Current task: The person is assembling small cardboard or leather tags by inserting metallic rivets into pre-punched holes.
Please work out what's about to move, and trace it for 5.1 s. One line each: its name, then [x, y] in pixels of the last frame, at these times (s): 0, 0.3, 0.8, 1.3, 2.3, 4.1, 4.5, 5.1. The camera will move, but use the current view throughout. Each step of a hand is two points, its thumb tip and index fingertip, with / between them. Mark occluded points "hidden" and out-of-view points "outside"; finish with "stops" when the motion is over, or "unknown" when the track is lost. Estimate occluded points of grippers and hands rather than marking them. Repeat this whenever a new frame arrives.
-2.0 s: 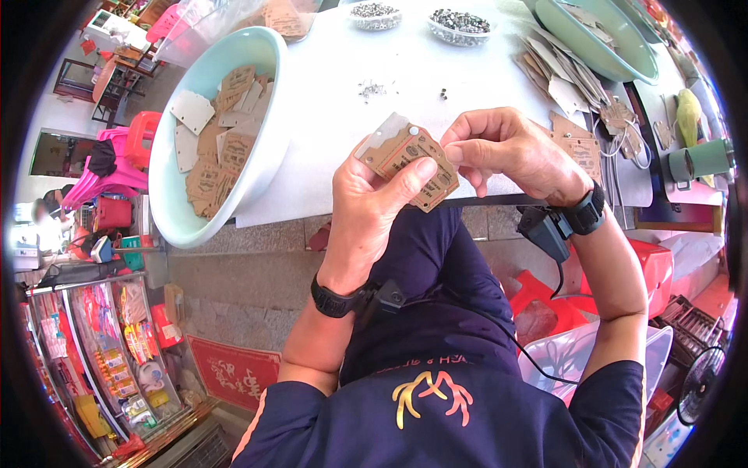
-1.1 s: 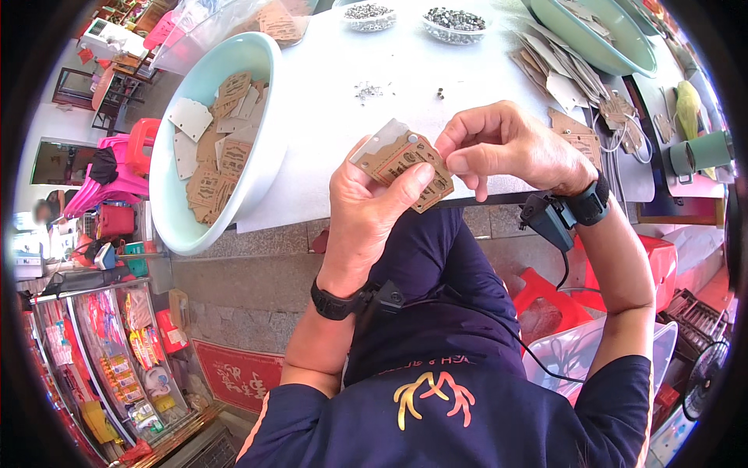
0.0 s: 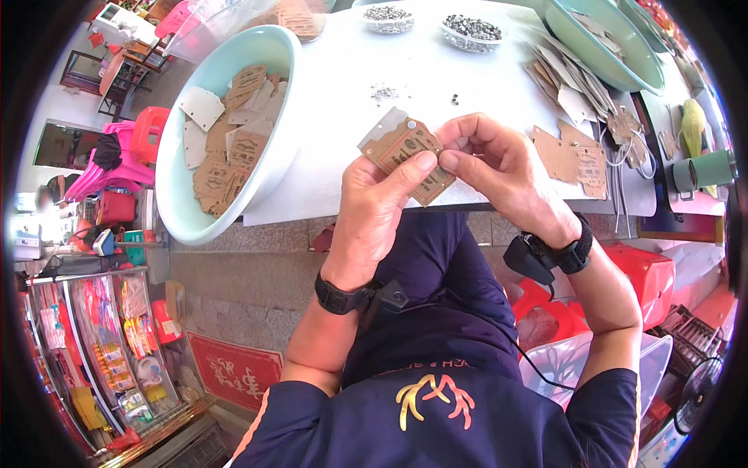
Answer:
printed brown tag with grey backing: [407, 156] [406, 156] [399, 156] [386, 173] [378, 169] [389, 167] [394, 158] [390, 158]
small metal rivet cap: hidden hidden hidden hidden hidden hidden [436, 158] [458, 143]
left hand: [425, 156]/[425, 133] [424, 157]/[426, 132] [418, 156]/[422, 135] [402, 170]/[406, 151] [391, 164]/[398, 147] [406, 165]/[409, 142] [417, 157]/[421, 141] [410, 153]/[416, 140]
right hand: [445, 159]/[436, 146] [446, 157]/[436, 141] [445, 170]/[441, 164] [434, 167]/[430, 171] [430, 82]/[431, 77] [491, 118]/[496, 116] [455, 161]/[458, 155] [474, 144]/[476, 138]

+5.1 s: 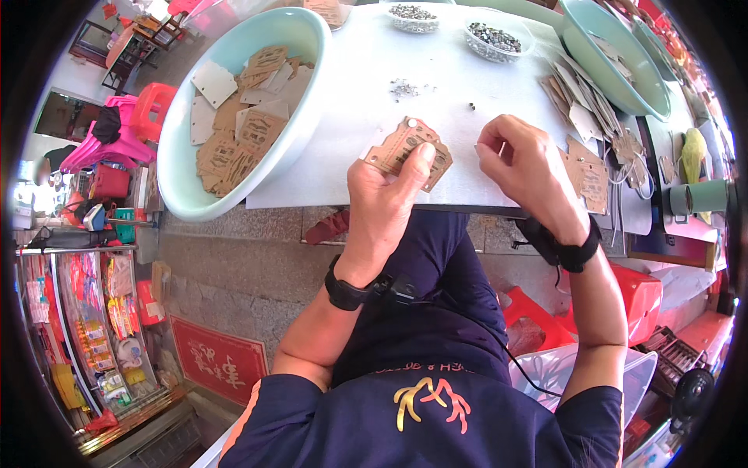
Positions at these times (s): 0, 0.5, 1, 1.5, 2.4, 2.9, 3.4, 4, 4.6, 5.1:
small metal rivet cap: [476, 145] [468, 140] [459, 135] [459, 135] [457, 130] hidden hidden [442, 150] [439, 147] hidden
right hand: [488, 149]/[490, 143] [552, 128]/[547, 132] [524, 152]/[523, 149] [519, 131]/[510, 129] [473, 130]/[476, 127] [471, 140]/[473, 134] [473, 142]/[479, 139] [455, 158]/[455, 149] [451, 154]/[451, 146] [447, 152]/[446, 143]

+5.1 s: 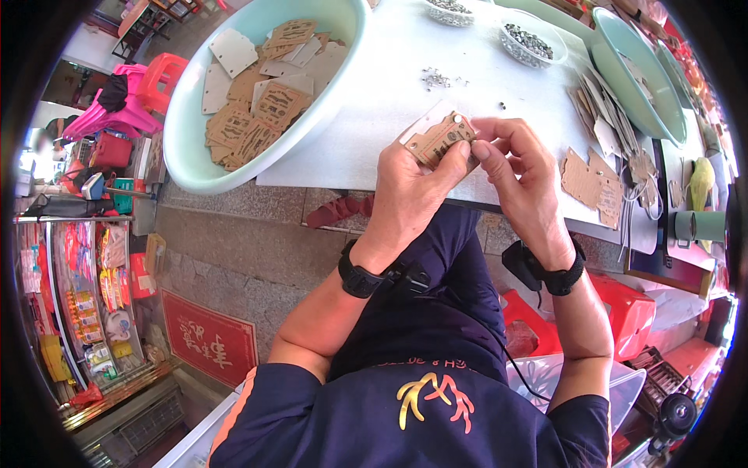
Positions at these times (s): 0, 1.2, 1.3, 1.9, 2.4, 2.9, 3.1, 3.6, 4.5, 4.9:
printed brown tag with grey backing: [438, 137] [443, 152] [443, 149] [465, 157] [493, 192] [505, 198] [509, 214] [527, 235] [505, 180] [480, 172]
left hand: [465, 147]/[470, 134] [467, 157]/[467, 142] [466, 150]/[466, 135] [488, 166]/[490, 142] [515, 201]/[521, 188] [526, 216]/[531, 202] [531, 234]/[538, 222] [544, 258]/[544, 247] [526, 188]/[529, 178] [501, 171]/[506, 162]
right hand: [478, 148]/[477, 139] [478, 151]/[474, 156] [477, 151]/[472, 153] [502, 166]/[499, 150] [525, 209]/[520, 201] [534, 225]/[540, 215] [537, 240]/[546, 229] [549, 267]/[561, 260] [541, 219]/[527, 221] [520, 210]/[504, 215]

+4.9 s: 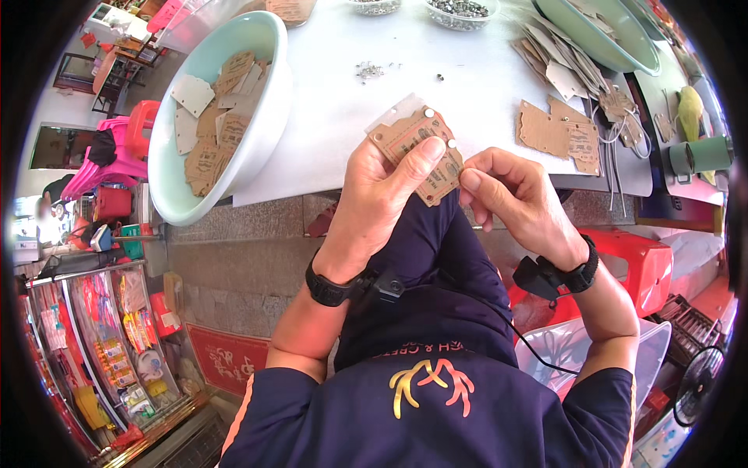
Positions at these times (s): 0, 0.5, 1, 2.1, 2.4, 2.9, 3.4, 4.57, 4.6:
printed brown tag with grey backing: [416, 149] [378, 130] [371, 153] [365, 124] [373, 124] [372, 121] [370, 118] [374, 112] [374, 112]
left hand: [431, 142]/[441, 132] [407, 164]/[406, 134] [394, 181]/[396, 148] [381, 143]/[393, 125] [392, 144]/[405, 126] [393, 138]/[404, 116] [395, 136]/[404, 115] [401, 126]/[394, 103] [401, 126]/[394, 103]
right hand: [466, 176]/[457, 185] [435, 157]/[434, 167] [419, 50]/[424, 50] [413, 138]/[407, 141] [430, 139]/[419, 149] [432, 143]/[422, 153] [435, 139]/[421, 150] [433, 124]/[427, 129] [433, 125]/[427, 128]

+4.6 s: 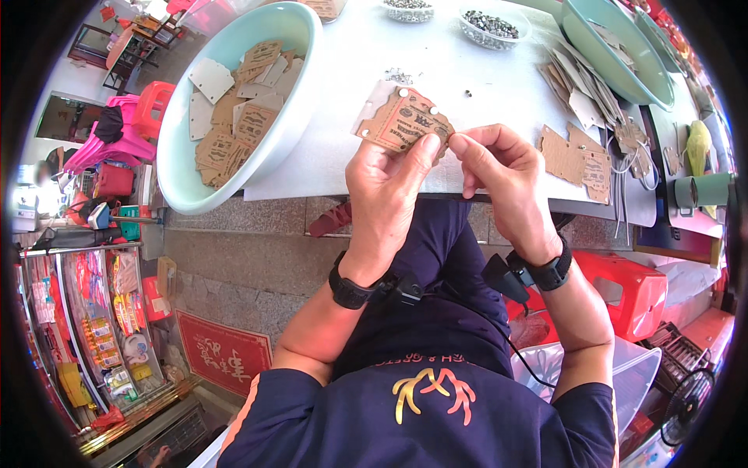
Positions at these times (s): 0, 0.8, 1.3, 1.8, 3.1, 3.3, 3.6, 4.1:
printed brown tag with grey backing: [404, 121] [397, 118] [400, 119] [399, 119] [408, 118] [409, 120] [411, 131] [407, 141]
left hand: [431, 138]/[425, 114] [428, 145]/[422, 115] [428, 144]/[423, 117] [429, 144]/[423, 113] [438, 141]/[431, 115] [439, 143]/[435, 119] [438, 151]/[435, 128] [432, 162]/[428, 137]
right hand: [461, 141]/[453, 142] [492, 79]/[485, 81] [473, 86]/[477, 85] [484, 98]/[490, 97] [459, 152]/[474, 119] [461, 152]/[475, 124] [458, 158]/[470, 132] [454, 163]/[454, 143]

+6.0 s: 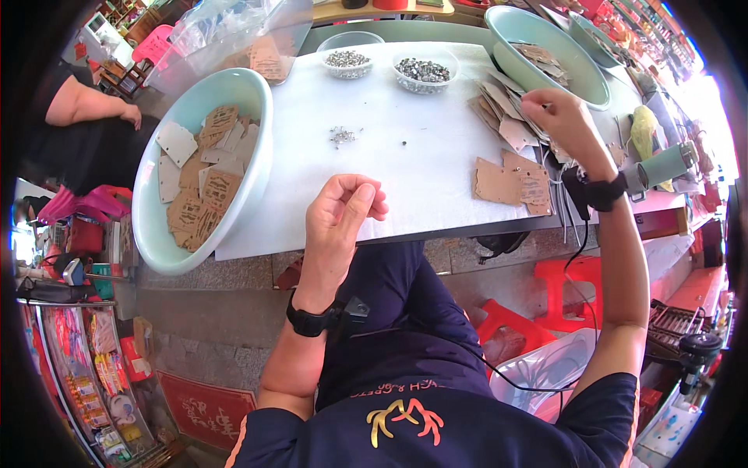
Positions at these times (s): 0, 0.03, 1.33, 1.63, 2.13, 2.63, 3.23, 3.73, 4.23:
blank grey punched tag: [517, 133] [517, 133] [386, 196] [387, 196] [380, 194] [374, 193] [376, 189] [380, 186] [373, 186]
brown scalloped cardboard tag: [498, 181] [498, 181] [498, 181] [498, 181] [497, 181] [497, 179] [494, 179] [515, 203] [382, 203]
left hand: [368, 188]/[376, 186] [368, 189]/[375, 186] [378, 203]/[388, 180] [387, 207]/[399, 182] unknown
right hand: [530, 102]/[528, 99] [525, 109]/[526, 104] [431, 207]/[419, 222] [425, 226]/[411, 239] [507, 191]/[505, 172] [505, 192]/[499, 162] [507, 193]/[483, 157] [513, 174]/[505, 156] [374, 179]/[374, 159]

